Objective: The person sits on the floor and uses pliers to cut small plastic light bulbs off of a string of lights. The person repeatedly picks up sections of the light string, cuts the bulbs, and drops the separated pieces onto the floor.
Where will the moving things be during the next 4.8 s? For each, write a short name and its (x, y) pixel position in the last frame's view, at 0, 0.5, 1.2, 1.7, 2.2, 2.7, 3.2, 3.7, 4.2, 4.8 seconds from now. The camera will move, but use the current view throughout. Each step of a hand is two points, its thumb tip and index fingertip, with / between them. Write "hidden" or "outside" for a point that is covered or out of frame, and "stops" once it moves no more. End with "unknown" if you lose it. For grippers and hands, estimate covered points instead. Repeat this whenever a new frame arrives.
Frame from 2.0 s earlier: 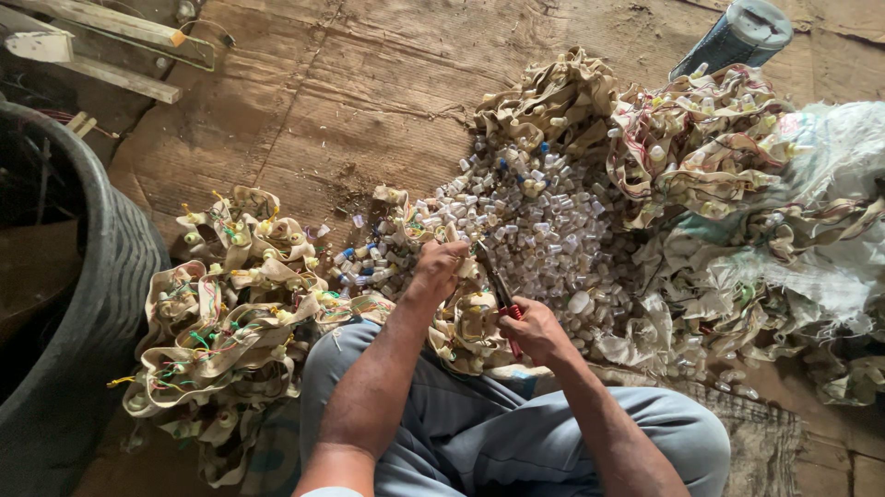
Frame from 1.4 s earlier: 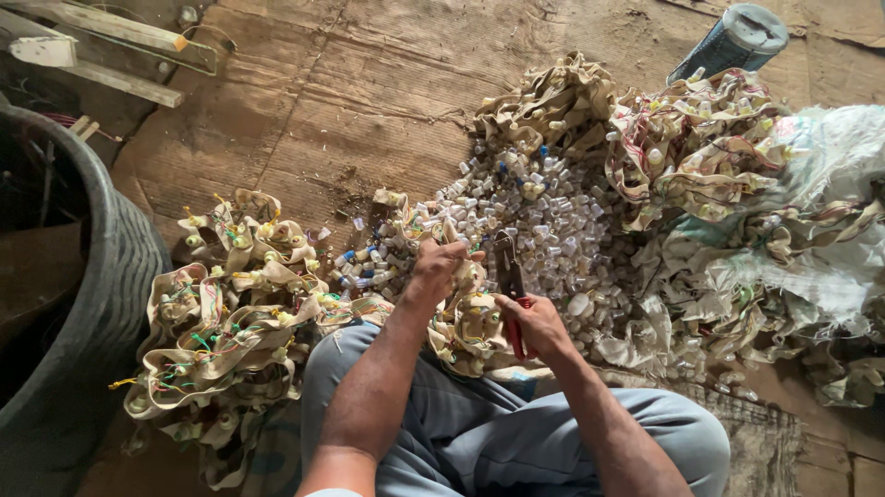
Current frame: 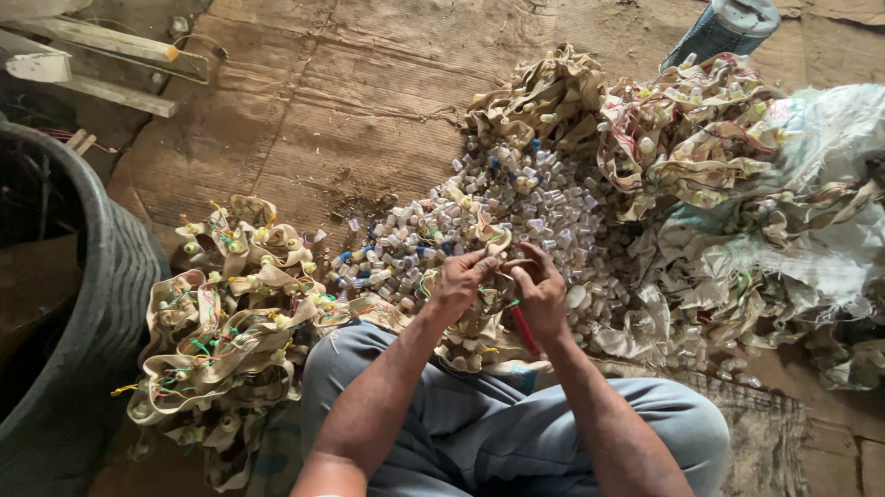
red-handled pliers: (519, 320) (519, 320) (519, 320) (513, 299) (521, 276) (504, 297) (503, 297) (503, 299) (499, 286) (517, 281)
beige light string with green and yellow wires: (480, 306) (481, 306) (476, 306) (471, 309) (468, 310) (465, 315) stops
left hand: (495, 257)/(505, 258) (500, 260)/(503, 260) (491, 260)/(482, 253) (482, 253)/(476, 254) (471, 239)/(468, 238) (469, 236)/(466, 236) (472, 246)/(468, 242) (473, 240)/(467, 237) (464, 244)/(459, 240) (449, 241)/(444, 233)
right hand: (513, 270)/(517, 247) (517, 262)/(512, 258) (533, 258)/(527, 250) (514, 320)/(525, 323) (519, 302)/(517, 299) (499, 316)/(502, 322) (495, 312)/(501, 320) (495, 301)/(499, 320) (500, 304)/(506, 303) (517, 295)/(514, 299)

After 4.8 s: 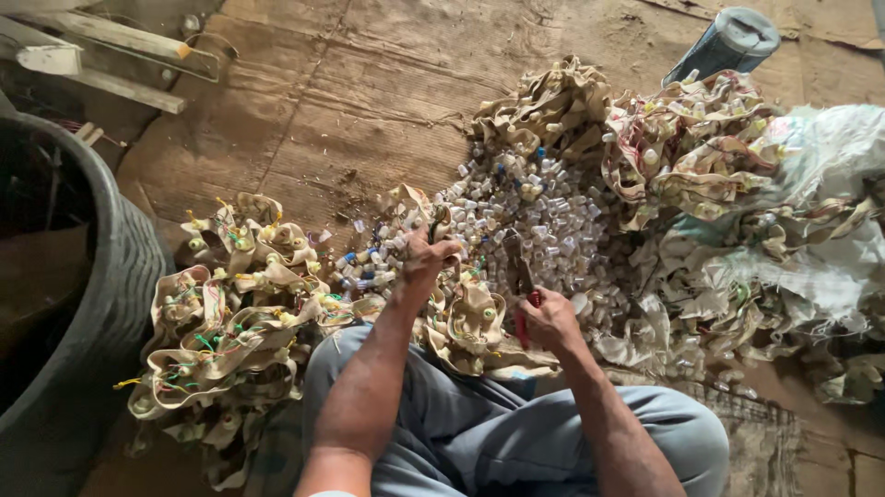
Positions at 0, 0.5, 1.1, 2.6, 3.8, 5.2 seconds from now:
red-handled pliers: (521, 284) (516, 296) (517, 321) (514, 323) (499, 293) (518, 298)
beige light string with green and yellow wires: (465, 312) (472, 310) (482, 305) (471, 317) stops
left hand: (456, 242)/(451, 234) (477, 269)/(490, 255) (505, 287)/(504, 260) (484, 253)/(471, 239) (473, 236)/(456, 219) (483, 241)/(495, 255)
right hand: (521, 298)/(518, 302) (516, 309)/(524, 306) (512, 277)/(523, 253) (513, 324)/(536, 308) (496, 317)/(492, 318) (512, 319)/(521, 323)

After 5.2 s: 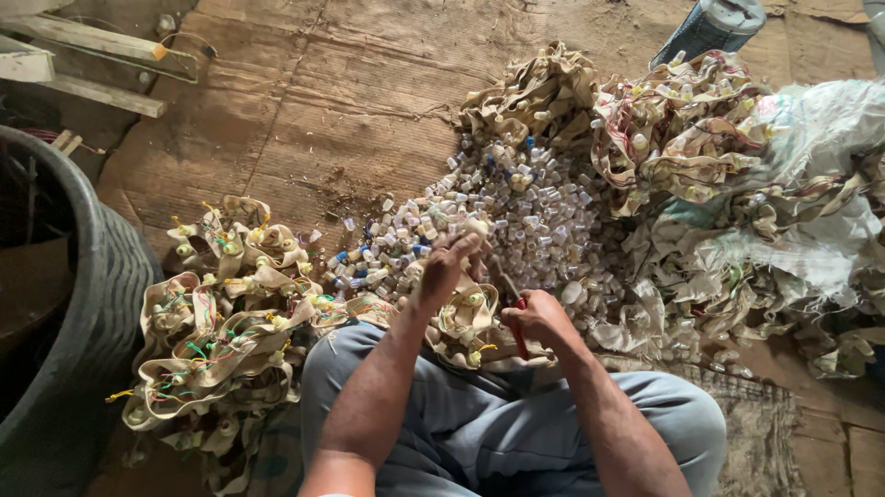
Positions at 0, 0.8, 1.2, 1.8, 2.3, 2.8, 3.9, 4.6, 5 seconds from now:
red-handled pliers: (512, 293) (510, 321) (510, 321) (499, 304) (506, 283) (500, 278) (497, 283) (497, 276) (507, 274)
left hand: (473, 238)/(485, 251) (489, 244)/(494, 269) (501, 277)/(506, 266) (466, 243)/(470, 226) (449, 232)/(451, 211) (449, 233)/(453, 214) (453, 238)/(467, 221) (440, 219)/(444, 214) (437, 239)/(448, 220)
right hand: (507, 314)/(515, 318) (526, 266)/(522, 255) (522, 274)/(516, 261) (502, 335)/(518, 333) (510, 314)/(507, 307) (507, 324)/(504, 314) (500, 319)/(495, 311) (498, 296)/(496, 301) (504, 292)/(499, 290)

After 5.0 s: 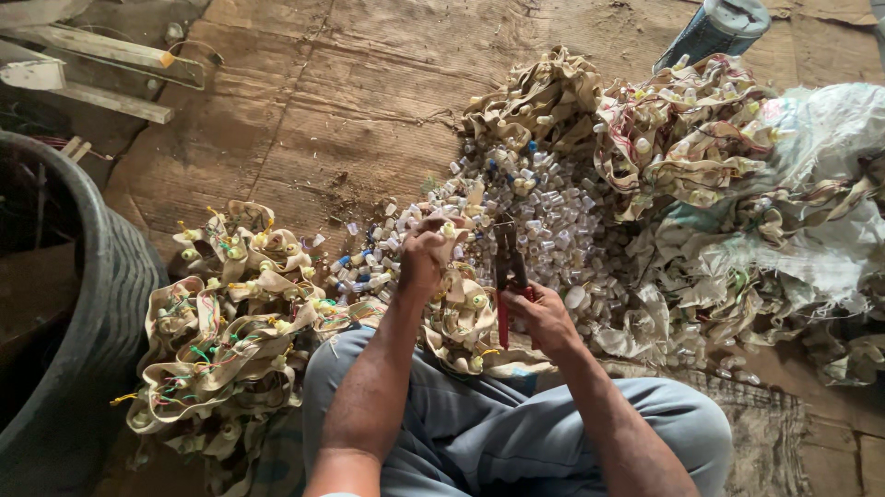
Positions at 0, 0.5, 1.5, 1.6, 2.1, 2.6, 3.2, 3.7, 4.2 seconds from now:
red-handled pliers: (510, 277) (546, 265) (541, 254) (545, 254) (575, 258) (536, 259) (520, 274) (499, 283) (500, 283)
left hand: (440, 242)/(451, 223) (490, 294)/(499, 287) (506, 265)/(508, 269) (506, 264)/(510, 266) (490, 269)/(488, 258) (513, 276)/(519, 270) (469, 246)/(468, 237) (466, 241)/(457, 227) (475, 250)/(468, 247)
right hand: (507, 295)/(502, 293) (525, 270)/(529, 266) (522, 270)/(533, 257) (523, 271)/(536, 256) (556, 258)/(570, 250) (518, 272)/(528, 261) (516, 289)/(518, 269) (502, 310)/(503, 281) (512, 311)/(504, 276)

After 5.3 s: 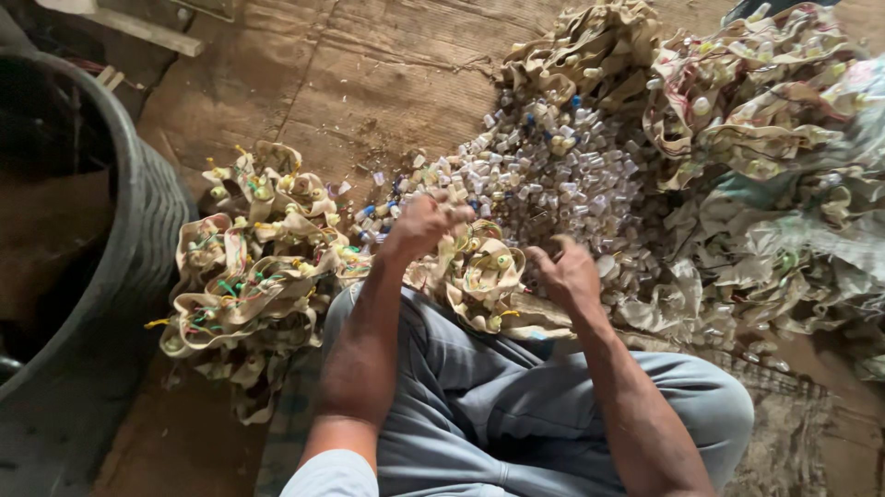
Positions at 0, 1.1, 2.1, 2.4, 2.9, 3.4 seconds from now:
beige light string with green and yellow wires: (477, 273) (115, 144) hidden hidden hidden hidden
bundle of beige strips with green and yellow wires: (253, 273) (253, 273) (259, 269) (268, 268) (220, 347) outside
left hand: (468, 214)/(458, 210) (217, 216)/(197, 208) (199, 309)/(173, 315) (227, 305)/(214, 306) (195, 387)/(185, 352) outside
right hand: (526, 254)/(545, 249) (514, 265)/(519, 237) (323, 259)/(339, 185) (281, 266)/(279, 200) (261, 388)/(211, 302) outside

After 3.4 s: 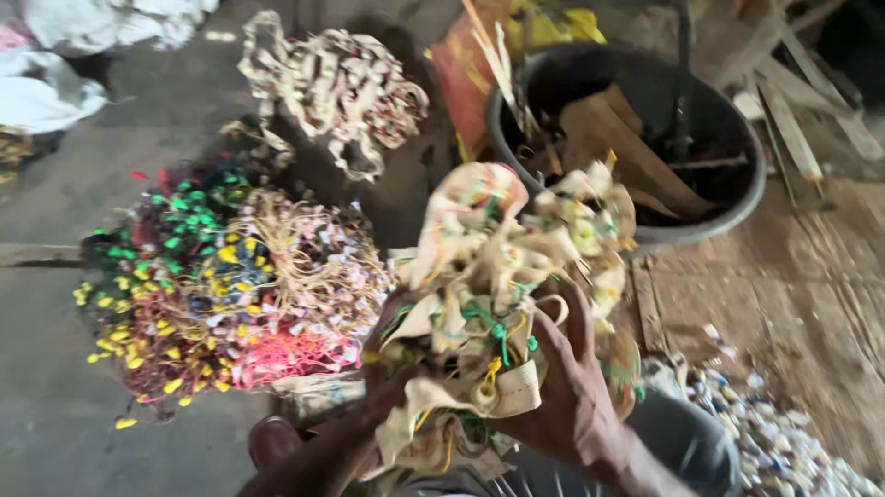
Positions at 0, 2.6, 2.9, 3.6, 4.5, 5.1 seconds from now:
bundle of beige strips with green and yellow wires: (491, 311) (377, 110) (397, 126) hidden hidden hidden
left hand: (427, 375)/(425, 299) (403, 59)/(399, 20) (422, 148)/(410, 124) (540, 332)/(541, 312) outside outside

